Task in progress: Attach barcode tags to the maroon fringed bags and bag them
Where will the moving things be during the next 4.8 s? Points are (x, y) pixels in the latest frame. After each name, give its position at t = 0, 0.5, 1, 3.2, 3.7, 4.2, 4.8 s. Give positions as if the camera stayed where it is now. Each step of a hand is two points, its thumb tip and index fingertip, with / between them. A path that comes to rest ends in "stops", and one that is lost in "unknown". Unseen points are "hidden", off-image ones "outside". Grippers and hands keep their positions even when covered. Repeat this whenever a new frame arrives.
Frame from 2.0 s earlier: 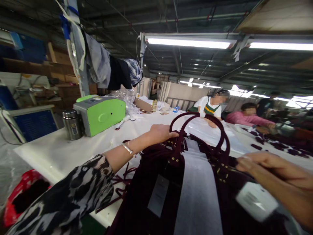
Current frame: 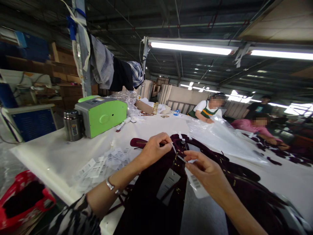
white barcode hang tag: (197, 183) (183, 144) (171, 154) (165, 195) stops
white barcode hang tag: hidden hidden hidden hidden outside outside (204, 206)
left hand: (170, 145)/(171, 147) (170, 141)/(165, 142) (172, 141)/(168, 143) unknown
right hand: (184, 163)/(183, 155) (189, 150)/(183, 143) (171, 153)/(178, 159) outside outside outside/(304, 197) (246, 190)/(234, 188)

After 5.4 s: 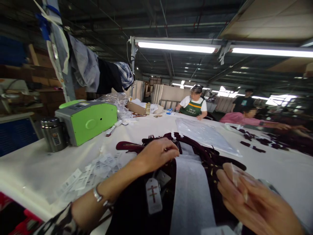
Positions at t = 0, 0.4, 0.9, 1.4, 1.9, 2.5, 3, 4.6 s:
maroon fringed bag with white paper strip: (188, 193) (190, 186) (183, 193) (171, 206) (170, 204) (168, 201) stops
white barcode hang tag: (218, 230) (228, 214) hidden hidden hidden hidden hidden (161, 147)
left hand: (180, 154)/(177, 155) (173, 148)/(170, 142) unknown
right hand: (234, 178)/(238, 193) (223, 174)/(218, 174) unknown

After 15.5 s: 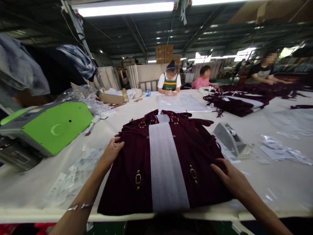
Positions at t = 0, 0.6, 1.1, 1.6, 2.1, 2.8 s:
left hand: (124, 142)/(122, 140) (124, 150)/(123, 146) (142, 138)/(143, 137) (142, 190)/(143, 168) (106, 160)/(113, 154) (94, 149)/(99, 145)

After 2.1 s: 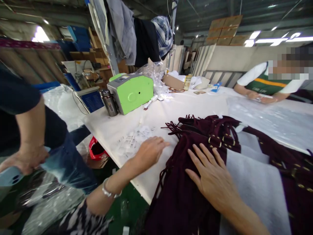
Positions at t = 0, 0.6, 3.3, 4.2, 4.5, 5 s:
white rectangular barcode label: hidden hidden hidden outside (274, 211) (260, 197)
left hand: (162, 152)/(170, 150) (153, 130)/(157, 129) (303, 196)/(278, 169) (228, 147)/(227, 149) (205, 135)/(209, 137) (207, 139)/(213, 140)
right hand: (188, 169)/(189, 151) (188, 133)/(183, 131) (286, 146)/(277, 143) (267, 166)/(263, 168) (234, 148)/(232, 150) (215, 141)/(214, 143)

